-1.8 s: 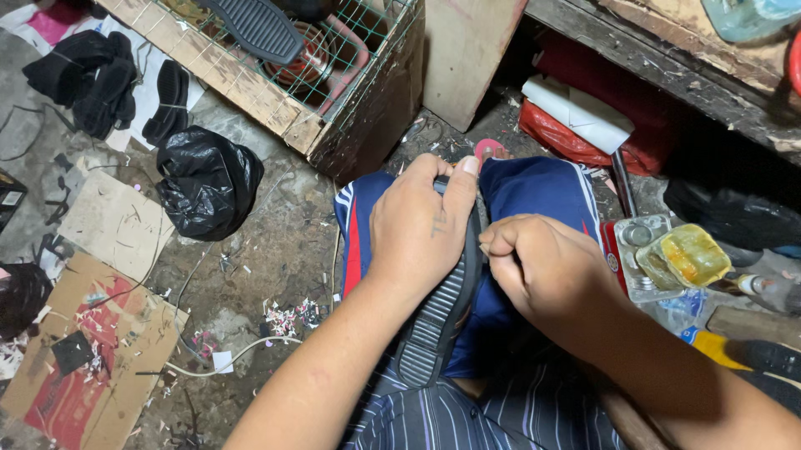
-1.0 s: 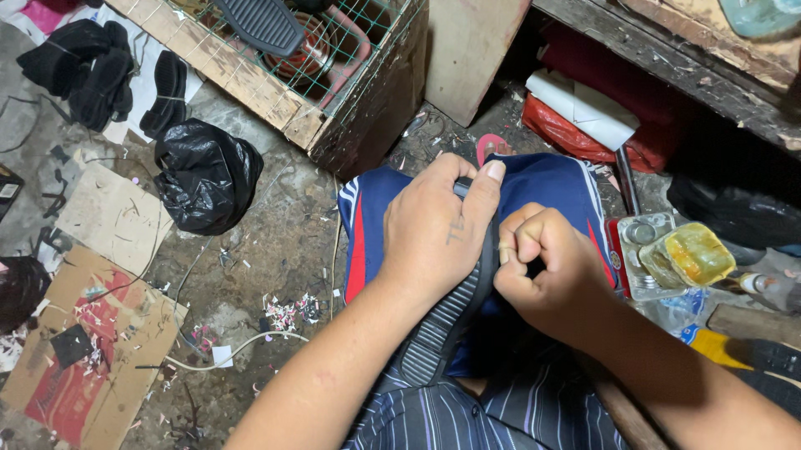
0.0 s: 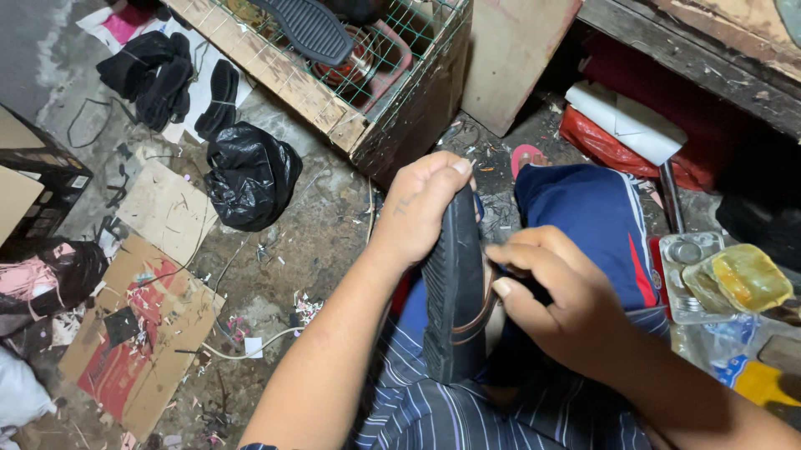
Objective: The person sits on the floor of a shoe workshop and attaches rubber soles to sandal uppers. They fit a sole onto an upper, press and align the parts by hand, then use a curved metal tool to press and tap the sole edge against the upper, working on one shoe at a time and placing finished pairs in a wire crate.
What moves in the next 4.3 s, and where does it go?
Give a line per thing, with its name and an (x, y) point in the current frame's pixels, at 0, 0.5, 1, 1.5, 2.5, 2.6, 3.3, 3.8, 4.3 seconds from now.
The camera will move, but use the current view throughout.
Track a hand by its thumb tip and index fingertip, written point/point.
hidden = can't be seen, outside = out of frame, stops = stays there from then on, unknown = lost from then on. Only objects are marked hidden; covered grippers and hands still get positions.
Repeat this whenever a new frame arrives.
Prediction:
black strap shoe with ribbed rubber sole: (457, 281) (446, 282) (446, 283) (448, 290) (447, 295) (449, 292) (442, 290) (442, 286) (449, 288)
left hand: (463, 168)/(472, 190) (446, 167)/(456, 190) (426, 176)/(434, 197) (435, 183)/(440, 200) (436, 199)/(440, 211) (434, 199)/(438, 209) (424, 192)/(430, 209) (421, 189)/(431, 207) (428, 175)/(442, 195)
right hand: (504, 286)/(497, 253) (456, 308)/(457, 248) (444, 323)/(456, 243) (447, 335)/(459, 249) (453, 324)/(467, 287) (454, 321)/(471, 304) (444, 311)/(460, 295) (442, 307)/(458, 272) (462, 265)/(463, 249)

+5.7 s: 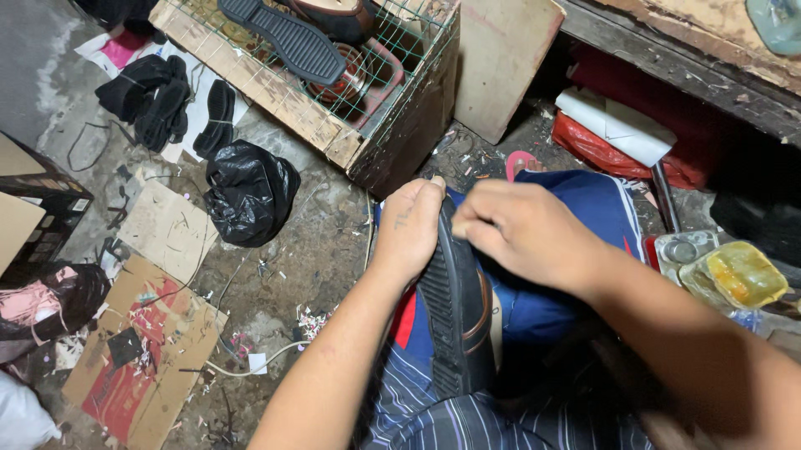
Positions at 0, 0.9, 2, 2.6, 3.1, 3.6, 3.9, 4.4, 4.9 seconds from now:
black strap shoe with ribbed rubber sole: (458, 294) (460, 297) (458, 308) (477, 321) (473, 309) (468, 304) (474, 313) (458, 301) (438, 299)
left hand: (437, 180)/(441, 212) (438, 173)/(440, 204) (434, 201)/(437, 212) (481, 202)/(472, 211) (480, 198)/(474, 212) (470, 191)/(469, 209) (478, 199)/(470, 213) (435, 184)/(450, 206) (418, 194)/(434, 213)
right hand: (458, 234)/(466, 228) (464, 221)/(473, 214) (484, 294)/(481, 263) (511, 287)/(521, 285) (509, 279)/(517, 273) (508, 274)/(527, 260) (505, 286)/(524, 277) (479, 281)/(466, 242) (451, 342)/(447, 279)

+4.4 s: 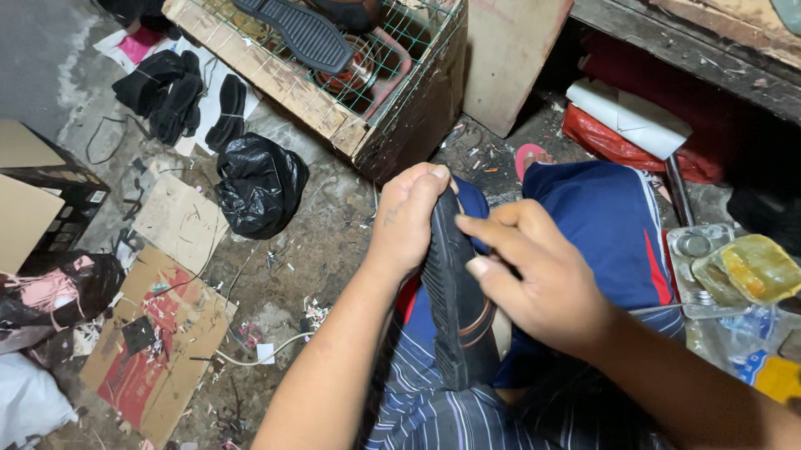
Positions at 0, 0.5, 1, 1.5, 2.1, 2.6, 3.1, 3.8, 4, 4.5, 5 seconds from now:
black strap shoe with ribbed rubber sole: (461, 288) (441, 285) (453, 292) (448, 297) (486, 278) (477, 277) (476, 258) (481, 274) (482, 277) (475, 238) (490, 237)
curved metal hammer with wooden handle: hidden hidden hidden hidden (672, 344) (594, 323) (573, 266) (485, 179) (459, 177) (533, 211) (612, 231)
left hand: (440, 171)/(455, 193) (423, 181)/(438, 201) (433, 189)/(447, 207) (378, 180)/(403, 195) (406, 170)/(422, 202) (436, 222)/(437, 216) (436, 210)/(439, 211) (432, 214)/(434, 218) (416, 206)/(428, 217) (433, 239)/(422, 208) (432, 231)/(424, 212)
right hand: (481, 267)/(469, 227) (453, 328)/(449, 264) (480, 313)/(484, 292) (520, 335)/(516, 311) (651, 369)/(690, 339) (548, 323)/(544, 296) (519, 273)/(523, 253) (452, 225)/(446, 218) (443, 216)/(440, 210) (540, 248)/(526, 210) (546, 285)/(551, 265)

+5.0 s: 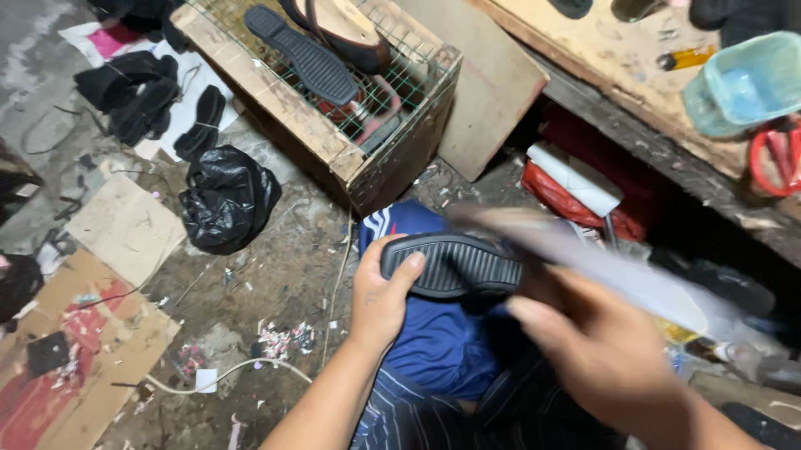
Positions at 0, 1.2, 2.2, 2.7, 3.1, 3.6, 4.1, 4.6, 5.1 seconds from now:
black strap shoe with ribbed rubber sole: (469, 267) (419, 321) (513, 273) (530, 303) (509, 297) (446, 297) (480, 311) (533, 346) (439, 269)
curved metal hammer with wooden handle: (576, 269) (572, 344) (581, 373) (589, 395) (604, 368) (622, 335) (669, 378) (645, 411) (573, 325)
left hand: (419, 257)/(410, 240) (305, 203)/(343, 176) (495, 312)/(461, 190) (482, 333)/(489, 261) (467, 308)/(459, 247) (473, 210)/(479, 245) (544, 213)/(522, 274) (568, 279)/(523, 316) (343, 105)/(378, 153)
right hand: (521, 312)/(524, 296) (574, 349)/(580, 341) (543, 333)/(571, 307) (577, 360)/(601, 263) (547, 354)/(586, 276) (598, 356)/(620, 331) (557, 345)/(585, 324) (537, 365)/(577, 371) (563, 335)/(582, 313)

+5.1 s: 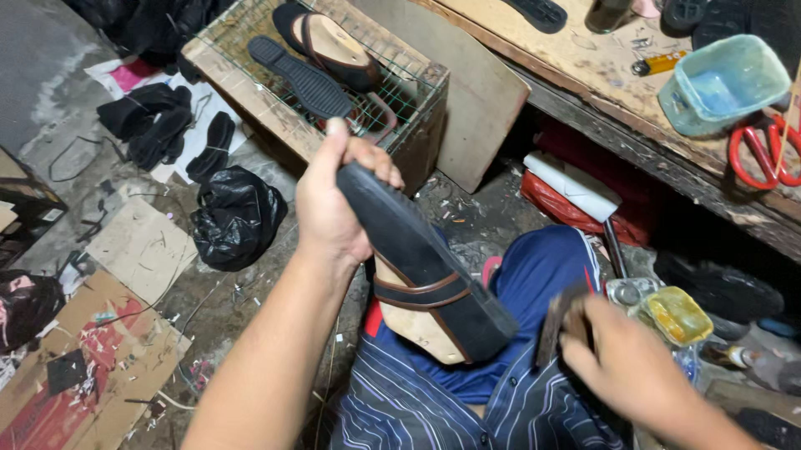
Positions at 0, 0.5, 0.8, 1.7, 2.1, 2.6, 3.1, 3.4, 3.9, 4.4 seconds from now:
black strap shoe with ribbed rubber sole: (425, 269) (420, 280) (425, 324) (430, 321) (394, 297) (428, 280) (464, 265) (456, 280) (511, 205) (453, 164)
curved metal hammer with wooden handle: (566, 325) (568, 378) (596, 350) (518, 299) (569, 358) (595, 336) hidden hidden hidden (572, 363)
left hand: (330, 119)/(363, 161) (309, 150)/(333, 181) (385, 197)/(401, 228) (415, 220)/(420, 229) (306, 207)/(320, 213) (308, 199)/(340, 178) (381, 206)/(382, 188) (350, 186)/(383, 179) (489, 288)/(476, 219) (467, 272)/(442, 192)
right hand: (558, 336)/(575, 314) (557, 403)/(586, 377) (574, 365)/(564, 343) (450, 317)/(478, 304) (556, 378)/(572, 334) (549, 329)/(484, 331) (587, 304)/(536, 272) (562, 322)/(501, 289) (504, 320)/(538, 253) (557, 385)/(583, 360)

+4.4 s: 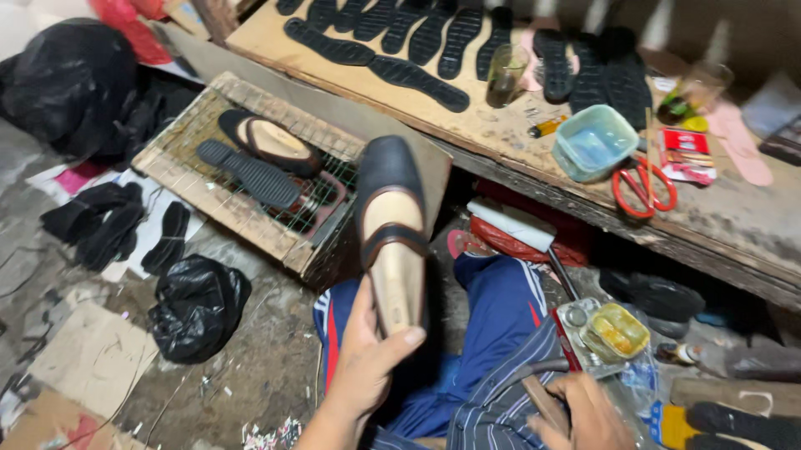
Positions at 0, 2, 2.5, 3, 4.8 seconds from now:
curved metal hammer with wooden handle: (542, 394) hidden (399, 95) (427, 100) (438, 105)

